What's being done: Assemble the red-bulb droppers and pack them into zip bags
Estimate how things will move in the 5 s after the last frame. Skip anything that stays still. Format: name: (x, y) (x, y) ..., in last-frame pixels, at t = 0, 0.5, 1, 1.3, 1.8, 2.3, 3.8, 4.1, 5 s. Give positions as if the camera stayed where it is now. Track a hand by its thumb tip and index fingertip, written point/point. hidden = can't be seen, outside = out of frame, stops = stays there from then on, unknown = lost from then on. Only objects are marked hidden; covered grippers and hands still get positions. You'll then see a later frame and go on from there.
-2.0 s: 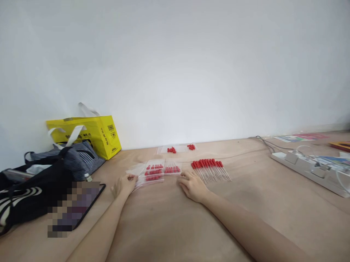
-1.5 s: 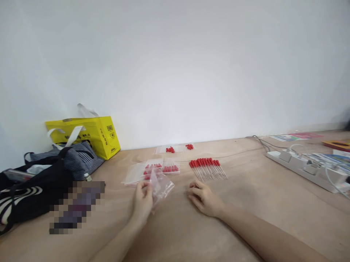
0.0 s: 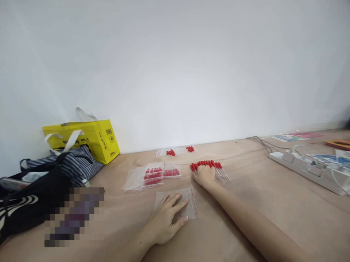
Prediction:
clear zip bag: (177, 204) (177, 203) (178, 204) (178, 204) (178, 203) (179, 204) (179, 200) (185, 201) (185, 202)
red-bulb dropper: hidden (201, 167) (208, 185) (208, 186) (205, 187) (209, 186) (189, 204) (192, 204) (182, 206)
right hand: (195, 171)/(198, 173) (200, 170)/(201, 173) (207, 176)/(205, 179) (206, 179)/(212, 169) (206, 180)/(210, 173) (209, 179)/(214, 172) (193, 201)/(197, 197) (198, 200)/(201, 196) (196, 172)/(197, 168)

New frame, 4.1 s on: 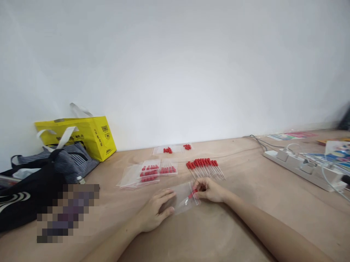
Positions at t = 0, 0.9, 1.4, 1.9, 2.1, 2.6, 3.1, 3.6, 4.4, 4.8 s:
red-bulb dropper: (184, 201) (174, 203) stops
red-bulb dropper: hidden hidden (198, 171) (202, 181) (199, 183) (185, 195) (182, 198) (181, 201) stops
red-bulb dropper: hidden hidden hidden (191, 172) (191, 172) (191, 172) (191, 172) (191, 172) (188, 167) (210, 181)
right hand: (193, 197)/(196, 194) (192, 170)/(193, 166) (196, 167)/(198, 156) (205, 175)/(211, 174) (204, 177)/(208, 177) (194, 193)/(191, 195) (189, 193)/(188, 193) (193, 194)/(191, 199) (191, 167)/(188, 158) (213, 172)/(212, 166)

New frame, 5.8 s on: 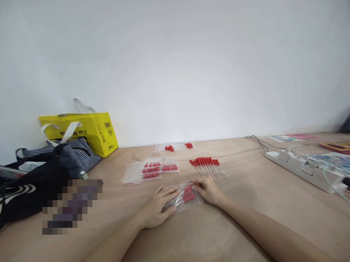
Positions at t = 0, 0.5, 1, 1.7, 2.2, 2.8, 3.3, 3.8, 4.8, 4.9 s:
red-bulb dropper: hidden hidden hidden (210, 178) (204, 187) (191, 202) (184, 204) stops
red-bulb dropper: hidden hidden hidden (197, 170) (197, 170) (197, 170) (197, 170) (200, 173) (205, 179) (201, 181)
right hand: (195, 187)/(189, 184) (202, 180)/(194, 174) (194, 163)/(195, 164) (211, 164)/(213, 159) (207, 182)/(208, 182) (199, 202)/(200, 202) (196, 193)/(199, 194) (191, 165)/(190, 165) (208, 173)/(213, 175) (205, 175)/(209, 177)

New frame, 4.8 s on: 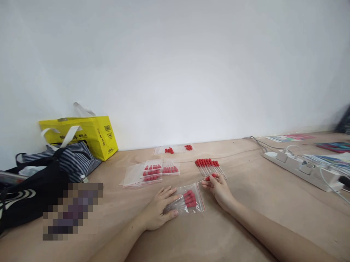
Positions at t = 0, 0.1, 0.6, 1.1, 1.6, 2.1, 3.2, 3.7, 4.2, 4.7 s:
clear zip bag: (185, 199) (185, 199) (185, 199) (184, 199) (185, 199) (183, 193) (184, 190) stops
red-bulb dropper: (205, 180) (202, 182) (187, 193) (184, 194) (183, 193) hidden hidden hidden hidden hidden
left hand: (178, 213)/(182, 196) (177, 213)/(182, 196) (177, 213)/(180, 192) (177, 212)/(181, 192) (177, 212)/(182, 195) (174, 199)/(175, 188) (185, 202)/(187, 203) (174, 205)/(179, 201) (174, 201)/(177, 201) (173, 200)/(177, 200)
right hand: (208, 174)/(213, 176) (205, 177)/(209, 178) (193, 191)/(193, 193) (191, 188)/(193, 193) (201, 190)/(194, 182) (198, 200)/(198, 200) (194, 205)/(193, 201) (197, 204)/(198, 201) (197, 197)/(196, 199) (200, 196)/(198, 198)

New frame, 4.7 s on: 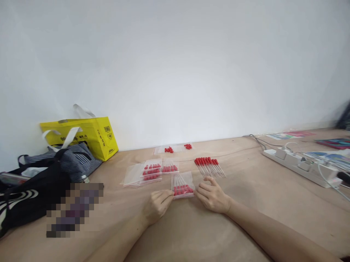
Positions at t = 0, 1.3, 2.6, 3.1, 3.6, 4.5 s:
clear zip bag: (183, 186) (185, 187) (173, 166) (178, 165) stops
clear zip bag: hidden hidden hidden hidden (133, 173) (168, 203)
left hand: (172, 198)/(176, 198) (180, 199)/(184, 198) (151, 177)/(151, 171) unknown
right hand: (199, 194)/(197, 196) (195, 197)/(192, 200) (187, 168)/(185, 169) (189, 185)/(187, 185) (194, 191)/(192, 192) (192, 192)/(190, 194)

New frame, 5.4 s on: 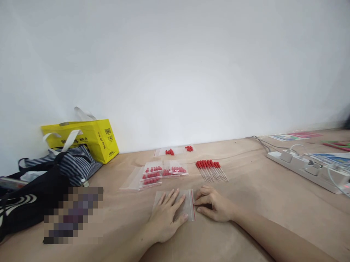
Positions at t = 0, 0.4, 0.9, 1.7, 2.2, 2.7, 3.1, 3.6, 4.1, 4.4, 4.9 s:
clear zip bag: (174, 205) (174, 206) (174, 205) (174, 203) (182, 203) (179, 206) (180, 204) (183, 205) (186, 204) stops
red-bulb dropper: hidden hidden hidden hidden hidden hidden hidden hidden hidden (202, 171) (207, 181)
right hand: (199, 210)/(192, 208) (200, 209)/(192, 206) (199, 216)/(192, 212) (193, 204)/(187, 207) (198, 201)/(197, 208) (198, 212)/(195, 209) (199, 232)/(188, 216) (202, 208)/(198, 207) (202, 167)/(205, 170) (201, 166)/(202, 170) (206, 173)/(211, 163)

